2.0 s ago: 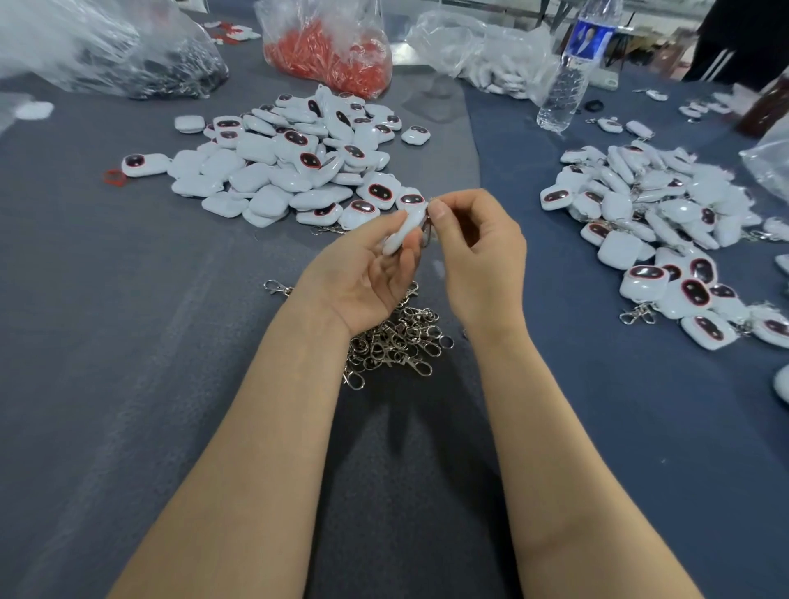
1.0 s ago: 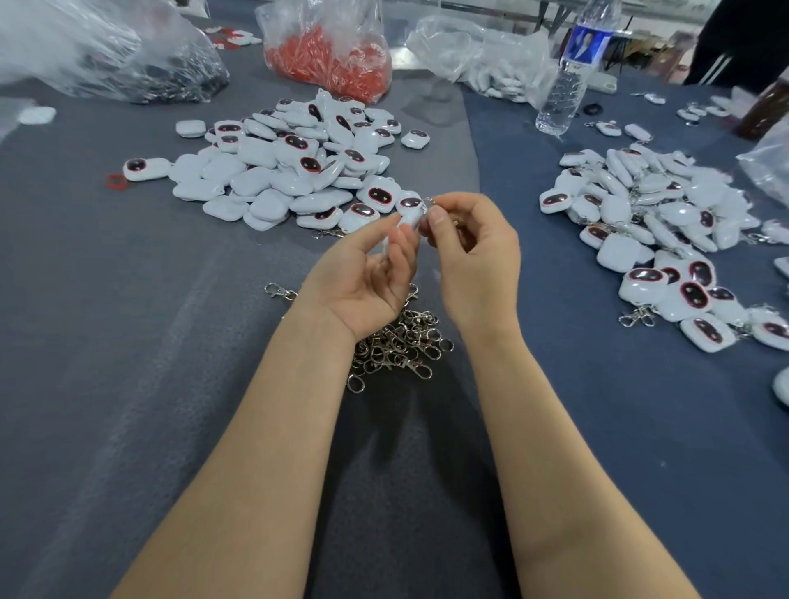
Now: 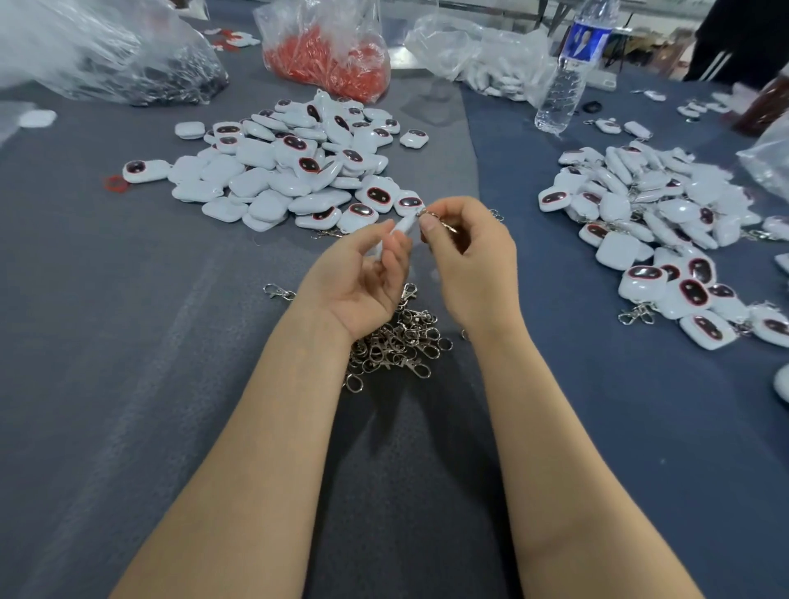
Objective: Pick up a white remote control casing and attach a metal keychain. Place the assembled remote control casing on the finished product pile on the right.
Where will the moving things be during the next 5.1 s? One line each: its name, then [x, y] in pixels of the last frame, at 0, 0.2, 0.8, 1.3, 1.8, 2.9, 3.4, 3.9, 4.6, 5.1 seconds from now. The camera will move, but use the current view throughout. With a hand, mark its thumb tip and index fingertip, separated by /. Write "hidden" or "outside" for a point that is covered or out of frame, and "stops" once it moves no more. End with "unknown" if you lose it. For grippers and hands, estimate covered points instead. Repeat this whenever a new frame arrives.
white remote casing with red-black button panel: [394, 233] [392, 236] [388, 228] [398, 221] [386, 217] [645, 255] [654, 281] [618, 299] stops
white remote casing with red-black button panel: [357, 217] [357, 217] [357, 217] [357, 217] [357, 217] [357, 217] [357, 217] [357, 217] [326, 223] [319, 199]
metal keychain clasp: [443, 224] [441, 225] [438, 223] [423, 211] [425, 233] [696, 276] [675, 302] [656, 325] stops
left hand: [400, 218]/[414, 233] [397, 218]/[408, 234] [388, 210]/[402, 225] [398, 214]/[416, 221] [394, 202]/[396, 210] [643, 253]/[625, 246] [619, 282]/[638, 289] [440, 195]/[443, 200] [301, 216]/[309, 213] [308, 187]/[314, 192]
right hand: [426, 215]/[423, 214] [427, 219]/[421, 228] [417, 220]/[416, 214] [429, 208]/[421, 214] [425, 232]/[423, 242] [675, 261]/[677, 257] [662, 299]/[681, 277] [437, 229]/[424, 215] [335, 230]/[326, 233] [317, 193]/[332, 192]

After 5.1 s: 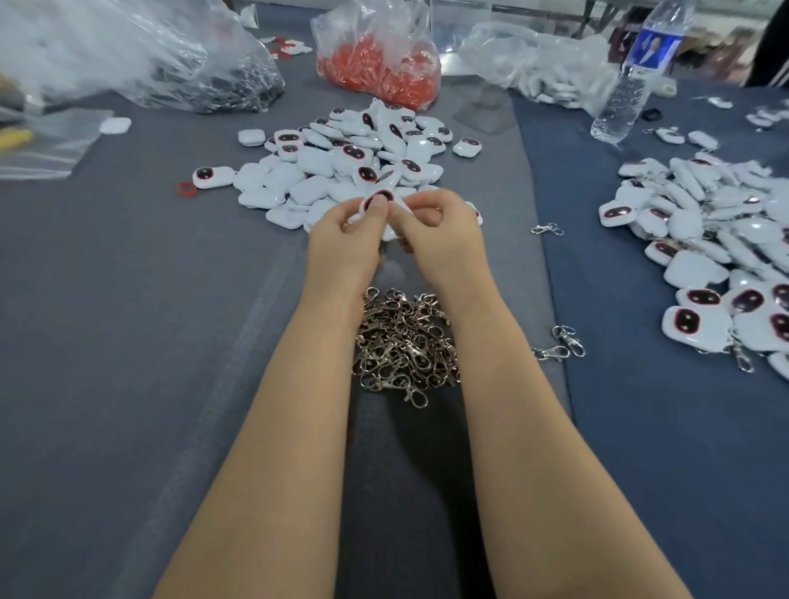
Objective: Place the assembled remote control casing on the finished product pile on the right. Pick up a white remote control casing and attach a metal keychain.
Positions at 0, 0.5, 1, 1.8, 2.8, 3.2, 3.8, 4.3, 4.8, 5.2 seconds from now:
white remote casing with red-black button panel: [383, 210] [341, 213] [356, 218] [426, 231] [409, 232] [423, 231] [417, 232] [424, 228] [425, 234] [433, 231]
metal keychain clasp: hidden hidden [396, 280] [480, 245] [461, 249] [475, 250] [468, 243] [469, 248] [466, 265] [463, 273]
left hand: [378, 199]/[382, 205] [338, 200]/[343, 205] [349, 213]/[353, 186] [476, 241]/[477, 243] [447, 237]/[454, 245] [471, 250]/[472, 249] [453, 238]/[459, 243] [458, 244]/[460, 253] [460, 251]/[459, 254] [432, 216]/[436, 199]
right hand: [385, 206]/[400, 204] [379, 254]/[384, 243] [389, 265]/[407, 264] [484, 233]/[476, 236] [464, 255]/[461, 243] [486, 245]/[471, 236] [468, 241]/[473, 243] [473, 246]/[475, 242] [473, 260]/[477, 259] [471, 257]/[473, 257]

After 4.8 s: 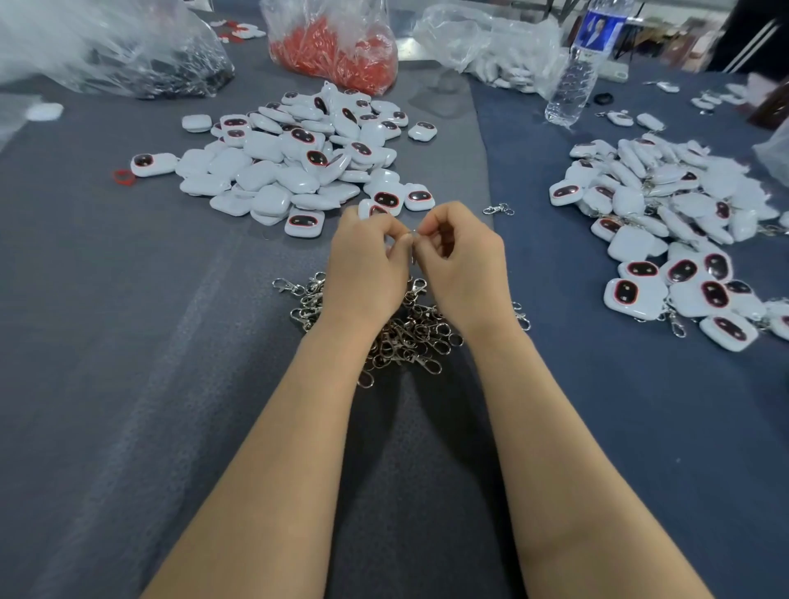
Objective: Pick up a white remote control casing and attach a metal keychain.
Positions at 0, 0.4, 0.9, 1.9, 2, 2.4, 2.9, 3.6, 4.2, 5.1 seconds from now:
white remote casing with red-black button panel: [375, 216] [382, 213] [386, 225] [386, 230] [388, 229] [377, 228] [381, 231] [381, 229] [397, 234] [393, 236]
left hand: [406, 231]/[406, 234] [375, 195]/[381, 179] [397, 204]/[380, 201] [396, 217]/[384, 212] [400, 216]/[383, 212] [380, 211]/[376, 198] [408, 229]/[407, 232] [403, 230]/[405, 234] [417, 234]/[410, 200] [407, 236]/[403, 212]
right hand: [419, 240]/[421, 238] [417, 237]/[416, 236] [425, 234]/[420, 231] [414, 237]/[415, 251] [414, 237]/[415, 250] [432, 228]/[433, 214] [427, 228]/[422, 211] [416, 238]/[418, 236] [438, 243]/[434, 240] [425, 243]/[422, 247]

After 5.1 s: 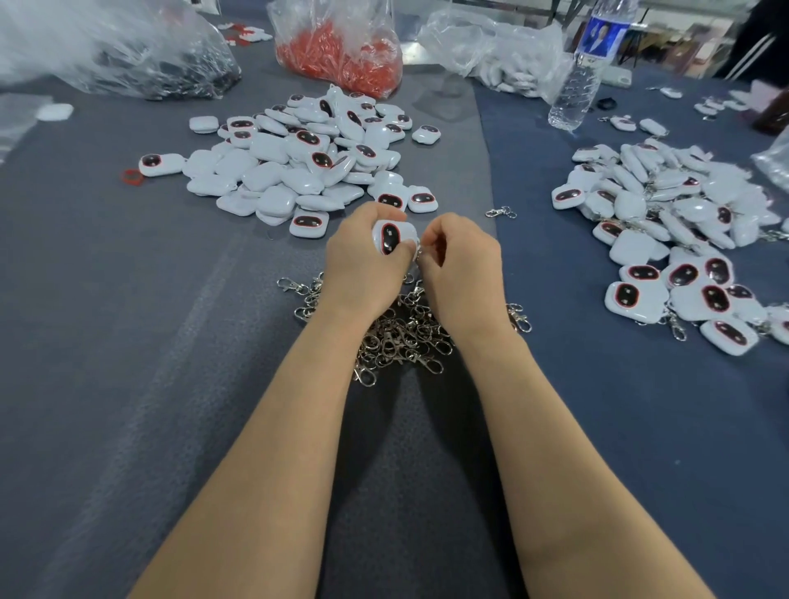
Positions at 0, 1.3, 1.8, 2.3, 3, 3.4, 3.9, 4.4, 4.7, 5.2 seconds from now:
white remote casing with red-black button panel: [396, 237] [381, 225] [387, 222] [399, 226] [402, 218] [393, 231] [387, 215] [411, 218] [582, 219] [693, 288]
metal keychain clasp: [419, 254] [413, 243] [419, 232] [422, 239] [439, 240] [418, 214] [423, 223] [431, 247] [590, 252] [623, 283]
left hand: [410, 237]/[406, 213] [393, 216]/[396, 212] [394, 213]/[393, 212] [400, 216]/[407, 219] [408, 213]/[405, 190] [401, 216]/[419, 220] [392, 211]/[390, 194] [410, 209]/[408, 179] [558, 207]/[545, 202] [664, 283]/[656, 266]
right hand: [428, 244]/[424, 249] [422, 228]/[416, 226] [413, 247]/[415, 231] [430, 216]/[428, 213] [427, 239]/[429, 238] [425, 218]/[419, 212] [432, 226]/[424, 239] [447, 215]/[436, 223] [583, 218]/[585, 216] [685, 290]/[690, 282]

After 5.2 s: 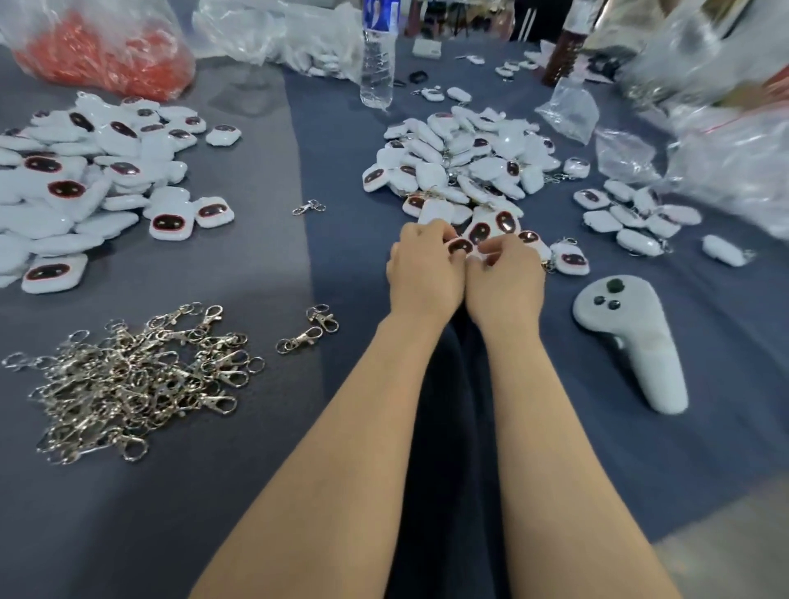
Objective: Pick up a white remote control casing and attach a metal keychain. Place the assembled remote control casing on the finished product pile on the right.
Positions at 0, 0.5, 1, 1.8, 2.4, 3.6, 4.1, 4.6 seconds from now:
white remote casing with red-black button panel: [466, 251] [463, 264] [460, 280] stops
white remote casing with red-black button panel: [54, 273] [54, 273] [54, 268] [119, 222] [152, 245] [174, 253] [178, 242] [180, 240]
metal keychain clasp: [386, 267] [426, 288] [463, 308] stops
metal keychain clasp: hidden hidden hidden hidden [198, 289] [193, 252] [205, 249] [207, 254]
left hand: [458, 248]/[453, 232] [388, 207]/[387, 197] outside [100, 209]/[115, 224] [117, 231]/[106, 213] [180, 232]/[190, 237] [199, 247]/[207, 253] [197, 248]/[205, 257]
right hand: [477, 249]/[482, 240] [420, 218]/[419, 199] [43, 288]/[44, 250] [105, 237]/[106, 237] [189, 281]/[200, 286] [207, 228]/[195, 230] [217, 248]/[205, 245] [214, 254]/[205, 251]

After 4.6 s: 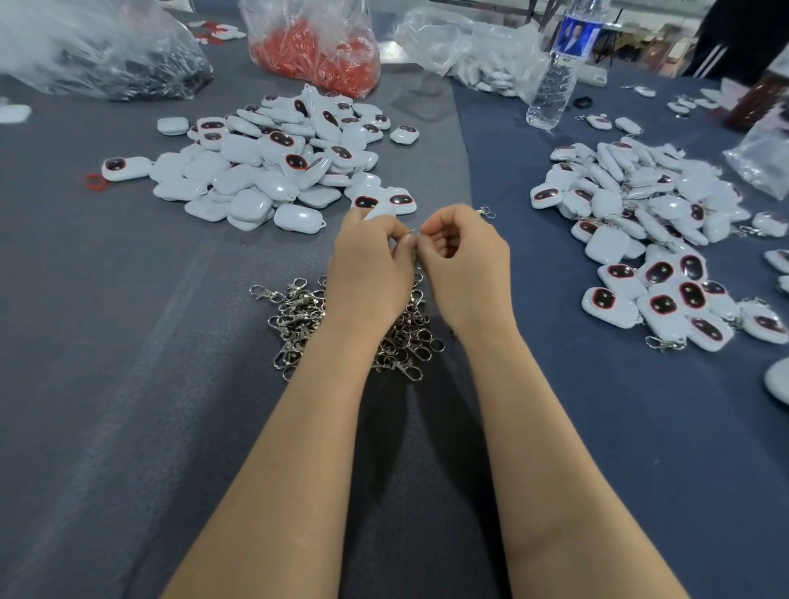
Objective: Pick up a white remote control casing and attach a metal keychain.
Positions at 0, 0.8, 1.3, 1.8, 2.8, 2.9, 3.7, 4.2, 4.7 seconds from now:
white remote casing with red-black button panel: [380, 220] [382, 215] [382, 210] [383, 212] [397, 228] [401, 230] [401, 239] stops
metal keychain clasp: [417, 237] [423, 230] [418, 228] [420, 231] [432, 249] [439, 248] [425, 248] [423, 242] [419, 237]
left hand: [410, 230]/[410, 239] [421, 226]/[421, 234] [410, 224]/[413, 232] [410, 225]/[410, 232] [409, 227]/[423, 196] [409, 227]/[408, 189] [408, 229]/[401, 212] [400, 231]/[401, 223] [400, 232]/[416, 229]
right hand: [422, 238]/[421, 234] [430, 235]/[427, 229] [421, 233]/[423, 227] [421, 234]/[425, 229] [441, 238]/[441, 234] [448, 236]/[448, 233] [431, 246]/[428, 244] [427, 241]/[422, 226] [425, 220]/[422, 215]

